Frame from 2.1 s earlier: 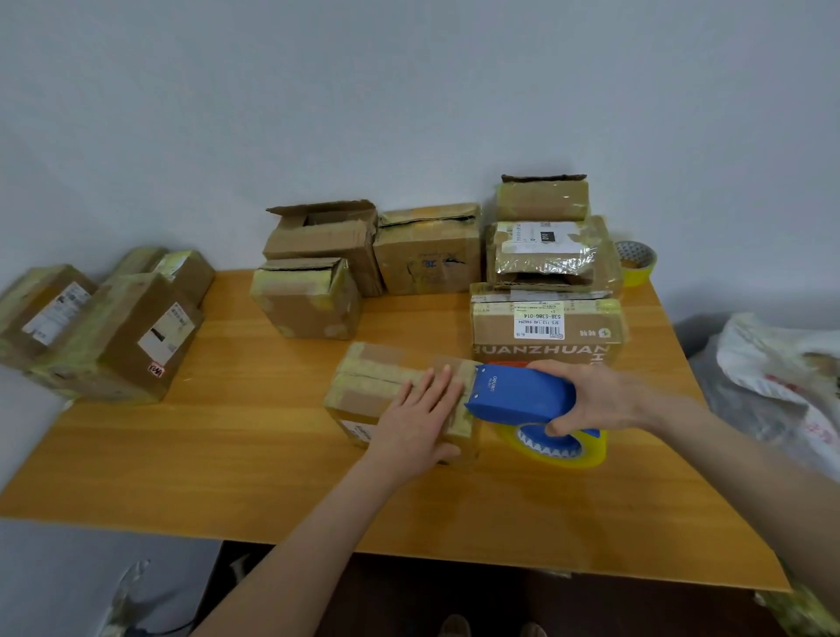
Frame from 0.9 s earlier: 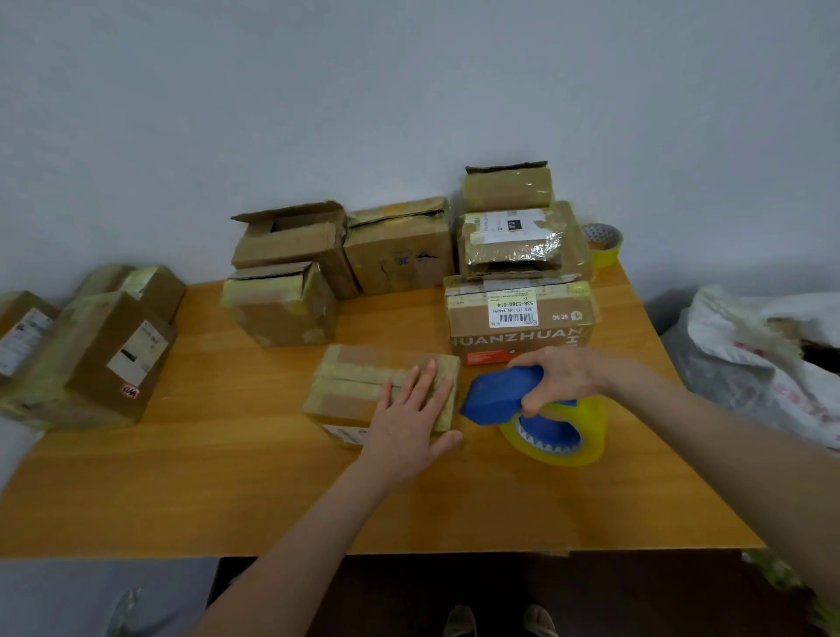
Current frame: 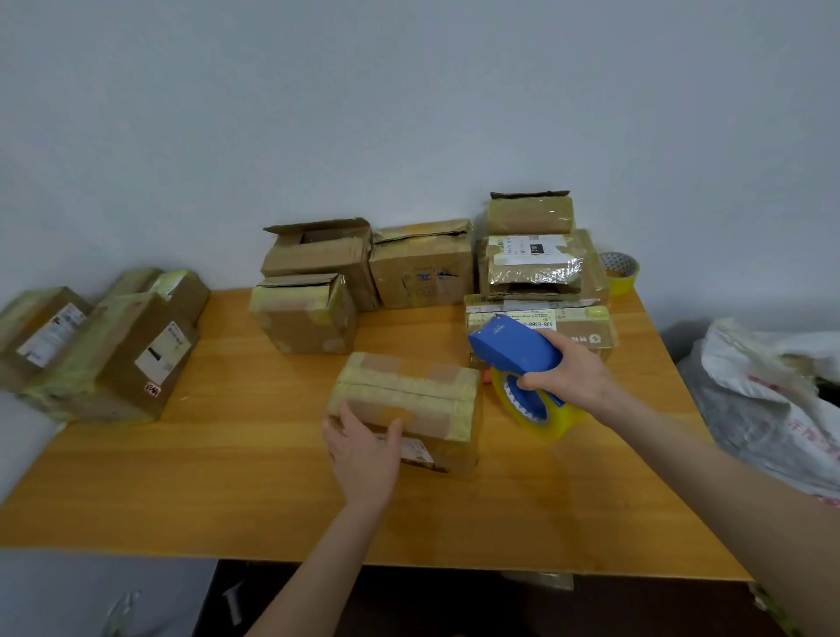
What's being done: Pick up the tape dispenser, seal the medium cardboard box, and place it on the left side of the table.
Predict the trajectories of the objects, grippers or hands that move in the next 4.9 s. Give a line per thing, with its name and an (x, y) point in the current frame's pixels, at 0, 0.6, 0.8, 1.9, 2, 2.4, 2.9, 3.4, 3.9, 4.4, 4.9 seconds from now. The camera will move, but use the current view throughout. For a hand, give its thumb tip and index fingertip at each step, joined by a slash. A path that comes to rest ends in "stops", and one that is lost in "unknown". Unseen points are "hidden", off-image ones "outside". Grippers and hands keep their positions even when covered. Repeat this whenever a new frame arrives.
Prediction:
blue tape dispenser with yellowish tape roll: (528, 372) (489, 391) (504, 382) (470, 362) (472, 369) (505, 415) (530, 419) (534, 424) (529, 420) (524, 424) (531, 423)
medium cardboard box with orange tape patches: (406, 408) (406, 368) (410, 375) (425, 383) (425, 383) (425, 383) (425, 383) (425, 383) (425, 383) (425, 383) (426, 374)
left hand: (399, 418)/(340, 402) (409, 420)/(408, 367) (397, 430)/(408, 379) (426, 353)/(435, 370) (417, 360)/(420, 367) (370, 396)/(373, 410) (373, 409)/(376, 428) (369, 411)/(373, 428) (374, 408)/(377, 421) (366, 417)/(349, 401) (449, 443)/(449, 392)
right hand: (517, 381)/(525, 335) (490, 403)/(481, 354) (510, 395)/(496, 346) (499, 381)/(462, 314) (494, 390)/(455, 323) (517, 431)/(478, 377) (547, 435)/(513, 382) (553, 440)/(513, 386) (543, 439)/(508, 384) (531, 437)/(502, 386) (534, 444)/(513, 386)

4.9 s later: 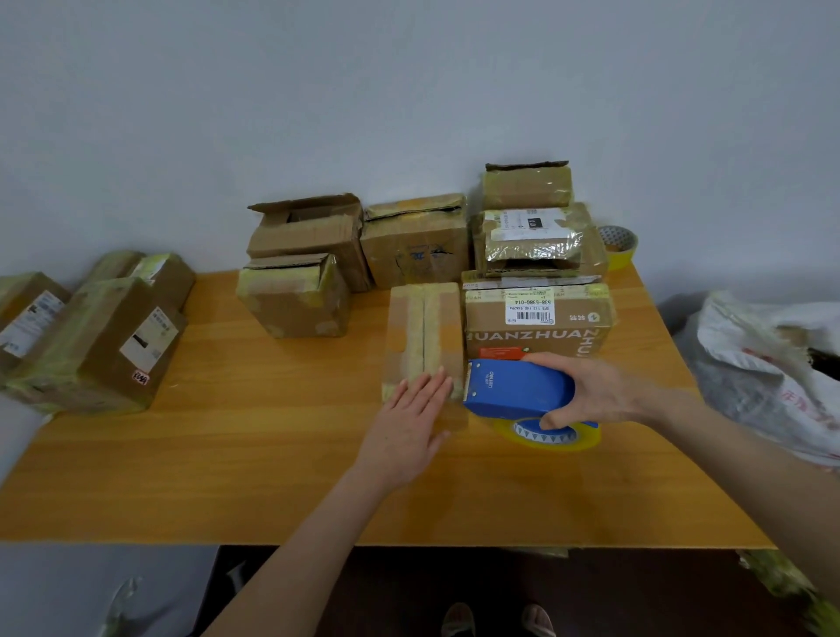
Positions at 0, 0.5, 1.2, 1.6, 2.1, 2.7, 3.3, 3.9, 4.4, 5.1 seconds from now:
blue tape dispenser with yellowish tape roll: (533, 402) (540, 410) (558, 410) (540, 402) (551, 399) stops
medium cardboard box with orange tape patches: (424, 355) (424, 354) (423, 353) (425, 353) (424, 356) (424, 353) (419, 345) (386, 335) (384, 364) (422, 373)
left hand: (449, 424)/(448, 373) (451, 425)/(449, 371) (450, 421)/(449, 371) (453, 406)/(451, 369) (378, 379)/(368, 363) (392, 392)/(392, 380) (425, 399)/(381, 349) (390, 365)/(357, 335) (317, 377)/(339, 339) (432, 369)/(398, 328)
right hand: (535, 423)/(513, 365) (537, 421)/(509, 373) (528, 409)/(517, 370) (531, 378)/(543, 377) (464, 366)/(478, 349) (446, 381)/(460, 361) (425, 398)/(451, 337) (408, 401)/(389, 372) (423, 347)/(442, 294) (460, 372)/(472, 354)

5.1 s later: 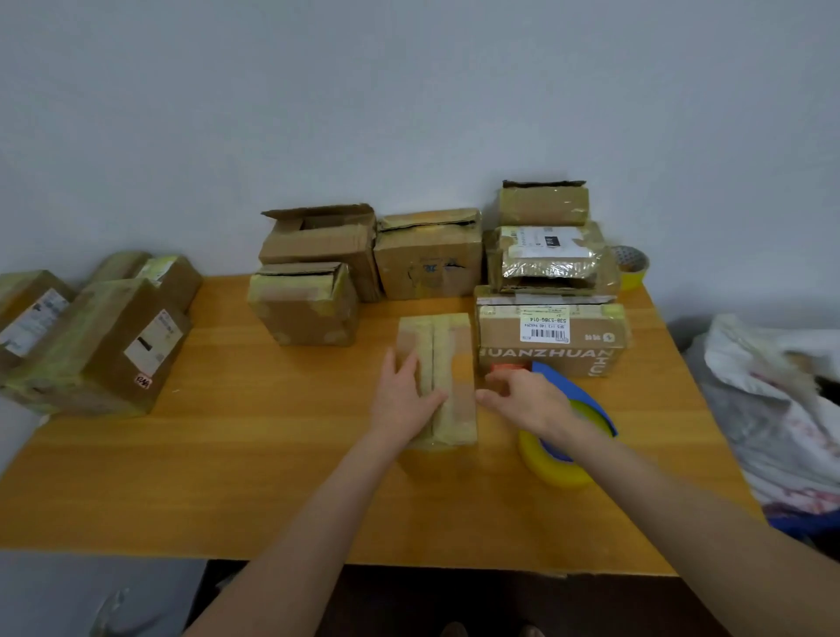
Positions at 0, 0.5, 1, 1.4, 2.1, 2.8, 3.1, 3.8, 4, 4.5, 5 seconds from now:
blue tape dispenser with yellowish tape roll: (572, 423) (563, 421) (539, 426) (548, 396) (501, 378) (515, 404) (539, 421) (533, 427) (526, 428) (570, 430) (540, 419)
medium cardboard box with orange tape patches: (437, 389) (429, 376) (425, 374) (426, 374) (422, 381) (422, 381) (422, 381) (422, 381) (422, 381) (426, 374) (425, 373)
left hand: (447, 385)/(413, 342) (466, 440)/(453, 361) (447, 433)/(447, 366) (456, 428)/(445, 363) (430, 366)/(439, 368) (358, 389)/(362, 400) (350, 406)/(358, 419) (362, 442)/(362, 433) (410, 411)/(414, 382) (454, 443)/(458, 392) (458, 445)/(459, 392)
right hand: (476, 390)/(487, 372) (572, 425)/(591, 416) (520, 432)/(539, 390) (546, 410)/(548, 372) (525, 401)/(493, 345) (531, 420)/(495, 363) (549, 437)/(518, 381) (547, 450)/(515, 395) (529, 455)/(507, 395) (571, 452)/(547, 400) (530, 433)/(510, 399)

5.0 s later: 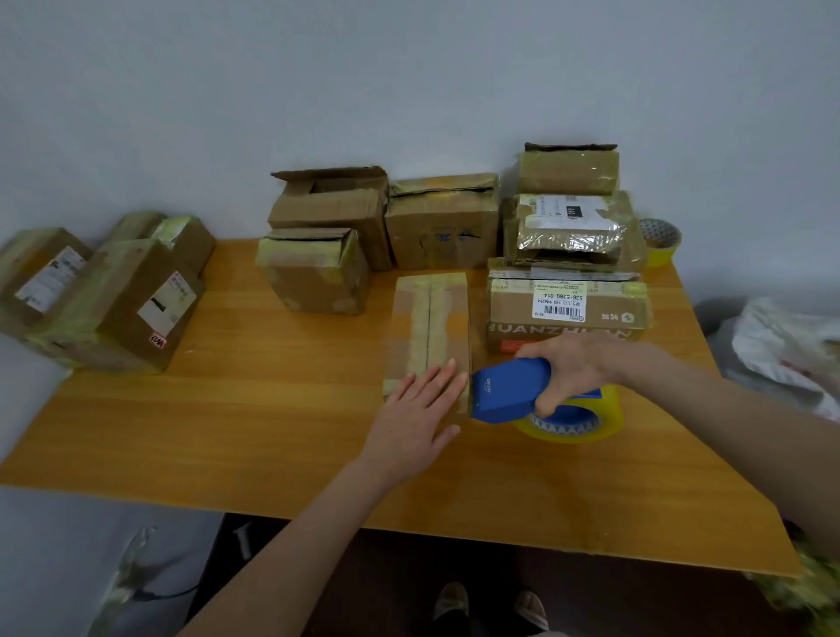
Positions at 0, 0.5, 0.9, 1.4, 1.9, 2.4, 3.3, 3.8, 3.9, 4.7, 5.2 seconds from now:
blue tape dispenser with yellowish tape roll: (545, 399) (559, 414) (582, 412) stops
medium cardboard box with orange tape patches: (429, 347) (428, 346) (428, 349) (429, 343) (431, 348) (437, 341) (432, 345) (431, 344) (426, 345) (158, 179) (181, 242)
left hand: (459, 421)/(462, 368) (458, 399)/(464, 364) (376, 367)/(372, 345) (403, 380)/(381, 356) (392, 390)/(386, 383) (436, 398)/(390, 373) (397, 379)/(384, 347) (403, 349)/(376, 347) (402, 355)/(390, 348) (123, 228)/(108, 211) (150, 256)/(153, 254)
right hand: (534, 413)/(516, 377) (533, 395)/(553, 379) (575, 378)/(585, 387) (433, 385)/(470, 337) (455, 385)/(469, 347) (434, 399)/(462, 356) (449, 380)/(459, 340) (425, 363)/(467, 342) (420, 364)/(454, 344) (160, 231)/(210, 200) (170, 256)/(200, 243)

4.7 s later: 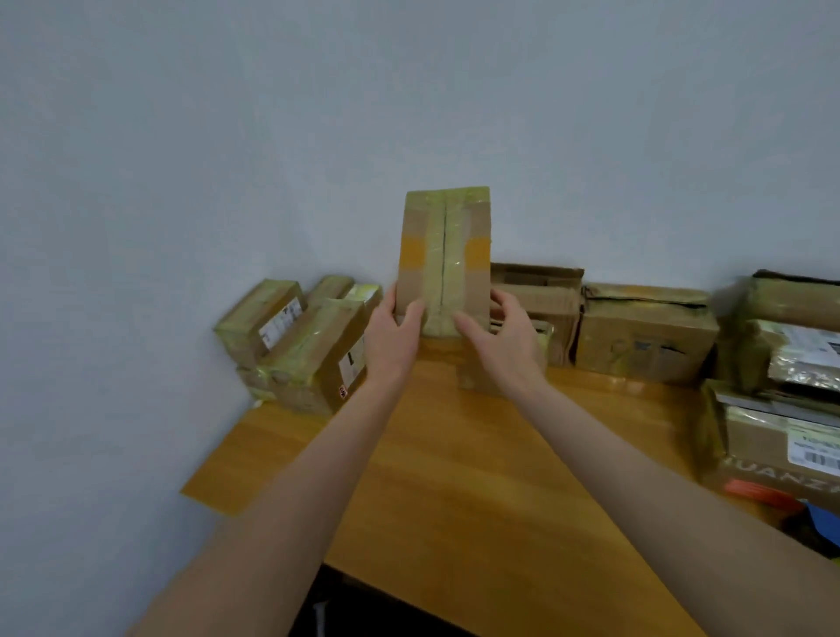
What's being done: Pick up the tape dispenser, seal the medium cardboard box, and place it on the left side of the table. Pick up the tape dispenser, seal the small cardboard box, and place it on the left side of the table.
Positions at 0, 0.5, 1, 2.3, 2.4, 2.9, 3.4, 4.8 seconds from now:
medium cardboard box with orange tape patches: (445, 263) (397, 312) (391, 313) (391, 322) stops
small taped cardboard box with white label: (821, 364) (821, 364) (821, 364) (821, 364) (821, 364) (817, 332) (670, 449) (677, 535)
left hand: (419, 300)/(398, 282) (368, 316)/(365, 314) (370, 312)/(370, 297) (736, 364)/(714, 334) (761, 372)/(729, 336) (801, 316)/(751, 297) (631, 392)/(585, 385) (651, 552)/(631, 486)
right hand: (454, 308)/(486, 286) (387, 319)/(408, 312) (380, 321)/(410, 317) outside outside outside (718, 438)/(737, 406) outside

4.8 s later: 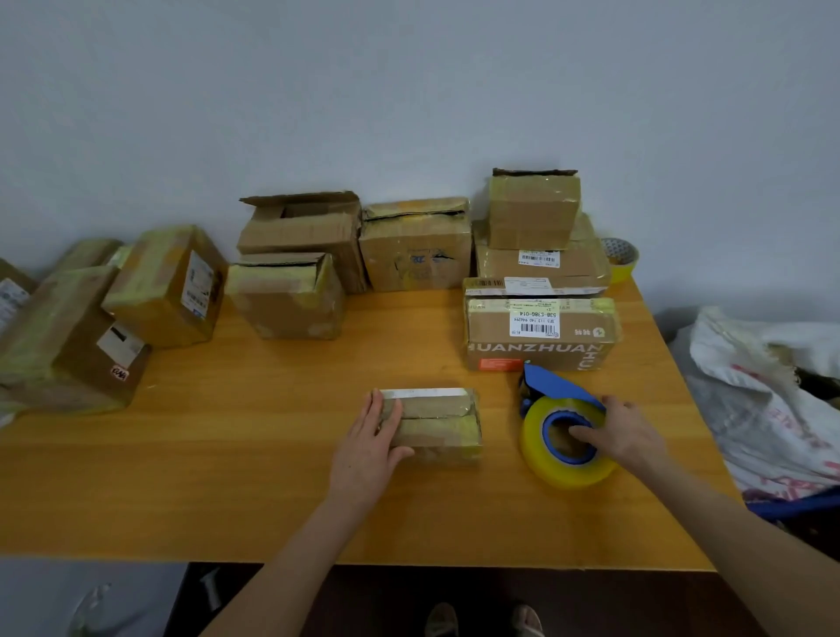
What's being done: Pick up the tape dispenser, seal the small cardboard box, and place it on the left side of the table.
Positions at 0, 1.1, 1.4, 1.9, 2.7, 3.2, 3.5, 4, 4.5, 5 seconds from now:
blue tape dispenser with yellowish tape roll: (567, 424) (527, 388) (446, 392) (443, 393) (434, 394) (460, 396) (455, 398) (455, 396) (531, 415) (517, 411)
small taped cardboard box with white label: (429, 423) (426, 425) (430, 439) (419, 437) (419, 437) (419, 437) (419, 437) (428, 431) (435, 423) (414, 420)
left hand: (412, 443)/(397, 393) (407, 441)/(398, 394) (407, 445)/(398, 401) (378, 371)/(392, 385) (362, 389)/(364, 395) (356, 410)/(358, 421) (357, 419)/(330, 393) (387, 440)/(384, 394) (414, 447)/(400, 392) (415, 438)/(414, 391)
right hand: (570, 428)/(603, 401) (529, 398)/(526, 367) (459, 408)/(443, 362) (459, 409)/(441, 363) (440, 405)/(413, 350) (455, 405)/(431, 353) (440, 405)/(423, 352) (446, 404)/(426, 347) (530, 433)/(500, 383) (526, 427)/(493, 371)

